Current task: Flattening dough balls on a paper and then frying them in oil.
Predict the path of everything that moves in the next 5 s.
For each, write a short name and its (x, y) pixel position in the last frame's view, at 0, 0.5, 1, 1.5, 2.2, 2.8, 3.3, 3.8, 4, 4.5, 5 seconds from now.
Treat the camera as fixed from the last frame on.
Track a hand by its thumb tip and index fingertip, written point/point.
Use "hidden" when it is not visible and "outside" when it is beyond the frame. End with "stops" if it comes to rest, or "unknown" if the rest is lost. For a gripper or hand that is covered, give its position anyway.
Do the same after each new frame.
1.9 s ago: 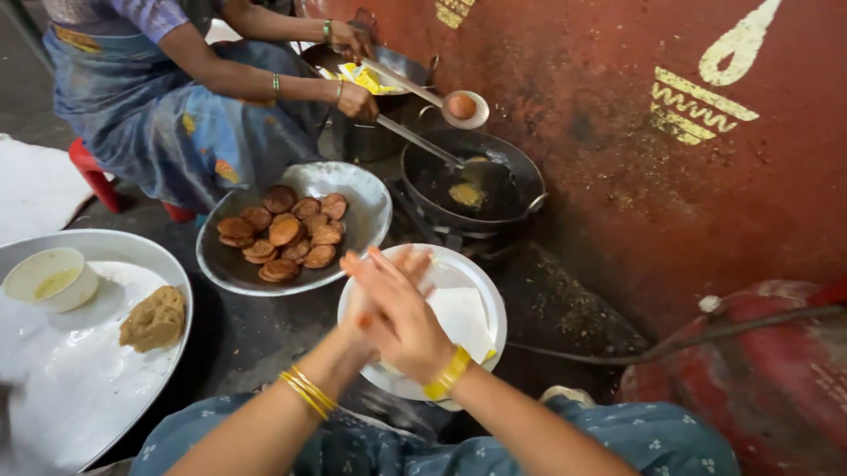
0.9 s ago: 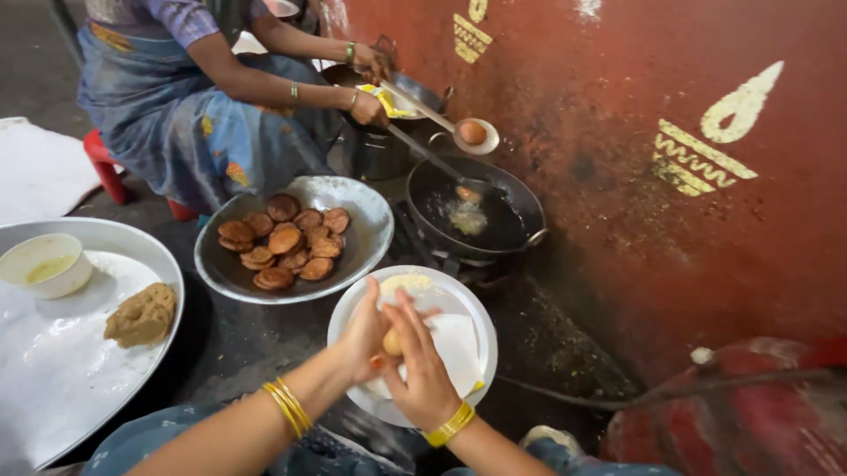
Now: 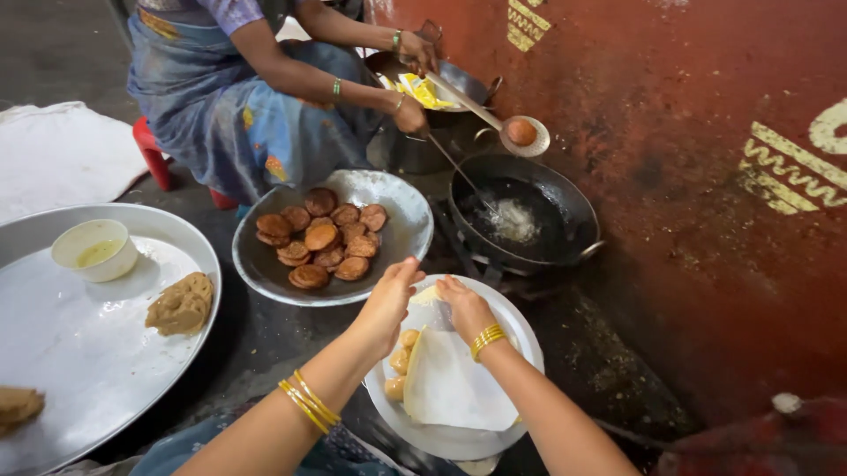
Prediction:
tan dough ball: (470, 325) (483, 359) (465, 380) (462, 364) (459, 345) (460, 354) (461, 363) (460, 355) (459, 362) (464, 368) (466, 369)
left hand: (407, 260)/(420, 265) (432, 382)/(431, 364) (422, 408)/(426, 369) (422, 412)/(430, 369) (422, 415)/(433, 364) (422, 420)/(426, 358) (425, 416)/(430, 353) stops
right hand: (457, 300)/(441, 283) (497, 374)/(483, 355) (459, 406)/(466, 370) (438, 428)/(453, 365) (457, 351)/(462, 333) (435, 394)/(446, 345) (446, 407)/(454, 351) (464, 363)/(457, 349) (476, 396)/(462, 374) (442, 421)/(471, 359) (429, 444)/(449, 374)

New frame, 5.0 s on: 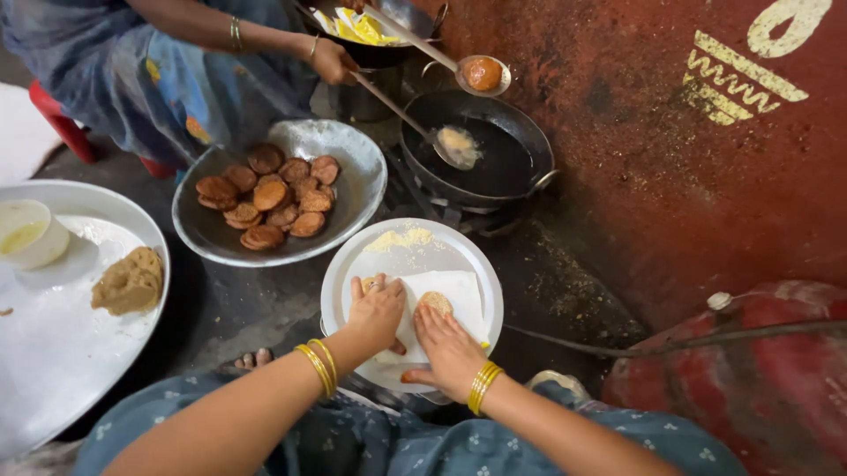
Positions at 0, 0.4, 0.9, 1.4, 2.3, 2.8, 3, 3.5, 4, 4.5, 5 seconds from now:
left hand: (401, 355)/(400, 295) (400, 360)/(400, 300) (401, 359)/(401, 298) (400, 358)/(416, 290) (401, 358)/(410, 295) (396, 357)/(407, 292) stops
right hand: (405, 380)/(419, 314) (422, 386)/(434, 324) (428, 347)/(440, 297) (409, 371)/(419, 311) (422, 339)/(435, 294) (416, 401)/(417, 338) (428, 383)/(439, 321) (414, 367)/(426, 313) (402, 385)/(415, 319) (431, 378)/(448, 321) (422, 344)/(435, 290)

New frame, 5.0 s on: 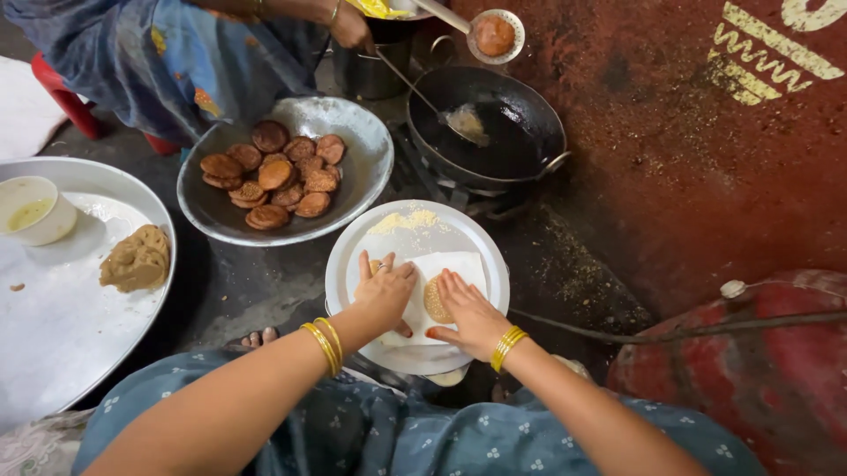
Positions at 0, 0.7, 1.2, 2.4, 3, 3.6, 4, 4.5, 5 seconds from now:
tan dough ball: (442, 299) (448, 299) (438, 297) (445, 293) (445, 300) hidden hidden hidden (528, 253)
white paper sheet with yellow-printed back: (435, 299) (435, 299) (435, 299) (435, 299) (435, 299) (430, 308) (453, 302) (466, 295) (437, 297)
left hand: (404, 337)/(414, 271) (404, 338)/(412, 268) (402, 338)/(411, 273) (401, 336)/(408, 270) (390, 268)/(396, 259) (397, 272)/(398, 267) (450, 266)/(453, 274) (481, 273)/(465, 255) (408, 286)/(397, 268)
right hand: (427, 328)/(442, 275) (439, 356)/(456, 299) (431, 325)/(444, 273) (428, 358)/(433, 299) (459, 344)/(471, 294) (417, 332)/(427, 288) (459, 280)/(461, 275) (483, 280)/(466, 281) (542, 245)/(532, 242)

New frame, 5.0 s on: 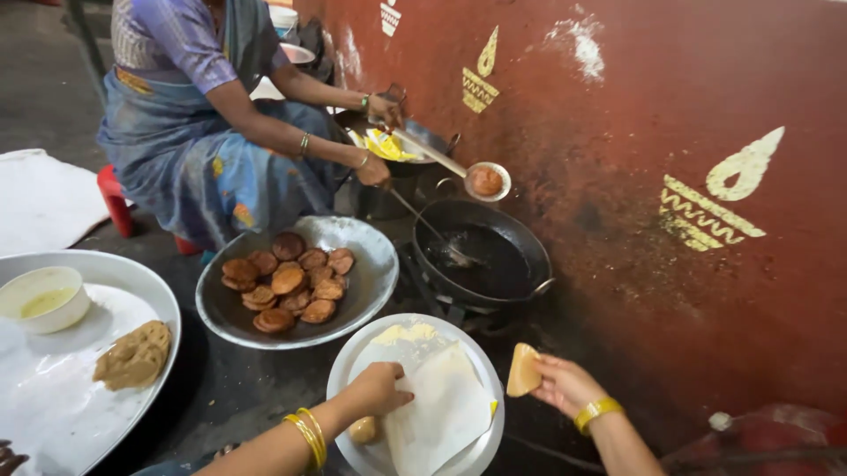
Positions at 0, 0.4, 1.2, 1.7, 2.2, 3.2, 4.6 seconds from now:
tan dough ball: (523, 370) (506, 281) (482, 268) stops
tan dough ball: (392, 374) (392, 374) (392, 374) (403, 372) (418, 377) (453, 390) (457, 351)
white paper sheet with yellow-printed back: (439, 410) (459, 391) stops
left hand: (410, 397)/(400, 377) (412, 402)/(403, 366) (375, 349)/(368, 333) (385, 338)/(369, 314) (406, 312)/(441, 304) (412, 328)/(415, 324) (409, 376)/(409, 365)
right hand: (535, 362)/(525, 358) (505, 278)/(505, 270) (441, 336)/(429, 320) (418, 371)/(402, 358) (401, 342)/(389, 316) (449, 388)/(448, 370) (470, 352)/(458, 340)

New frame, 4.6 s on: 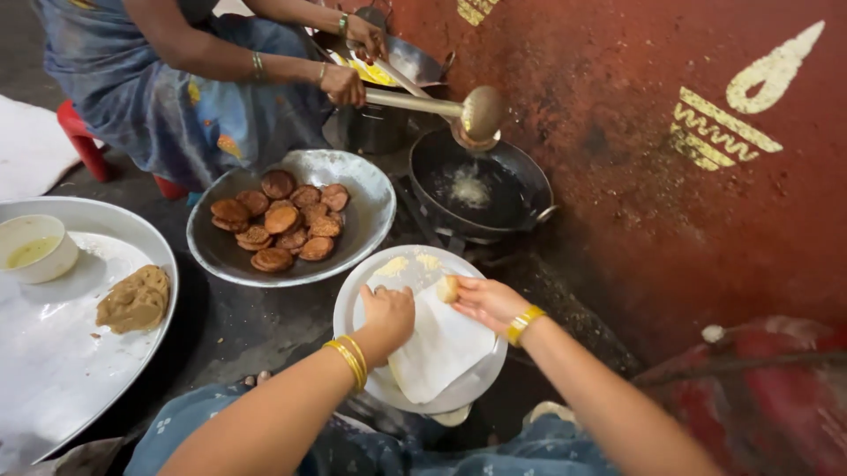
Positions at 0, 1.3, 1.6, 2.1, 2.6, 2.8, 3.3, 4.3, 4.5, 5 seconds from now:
tan dough ball: (447, 288) hidden hidden (446, 326) stops
left hand: (400, 316)/(399, 305) (411, 373)/(400, 327) (409, 373)/(399, 326) (411, 374)/(402, 323) (409, 371)/(403, 317) stops
right hand: (462, 289)/(449, 278) (442, 362)/(438, 322) (428, 379)/(437, 320) (449, 336)/(441, 323) (430, 372)/(437, 330) (431, 359)/(440, 328) (421, 405)/(431, 339) (409, 377)/(421, 319) (420, 420)/(426, 352) (436, 378)/(449, 331)

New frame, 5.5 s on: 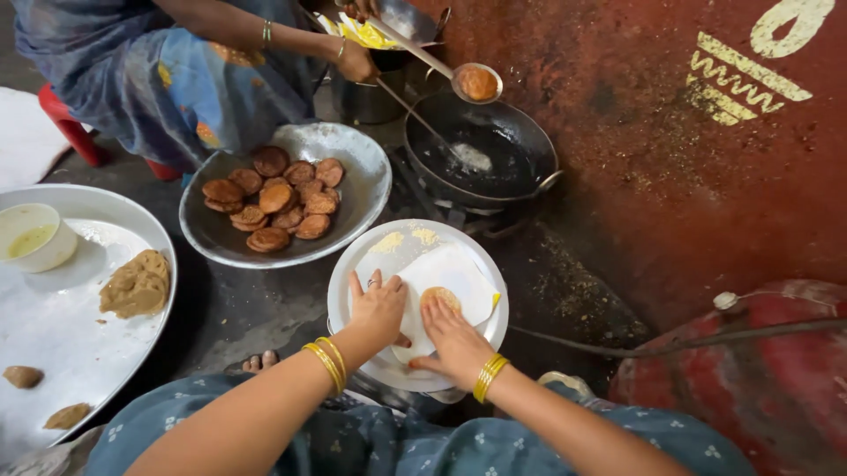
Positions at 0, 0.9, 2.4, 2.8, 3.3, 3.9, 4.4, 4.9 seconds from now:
right hand: (414, 368)/(426, 302) (418, 380)/(427, 317) (421, 387)/(426, 322) (431, 364)/(442, 305) (402, 341)/(419, 289) (421, 385)/(433, 325) (420, 360)/(432, 308) (398, 359)/(412, 298)

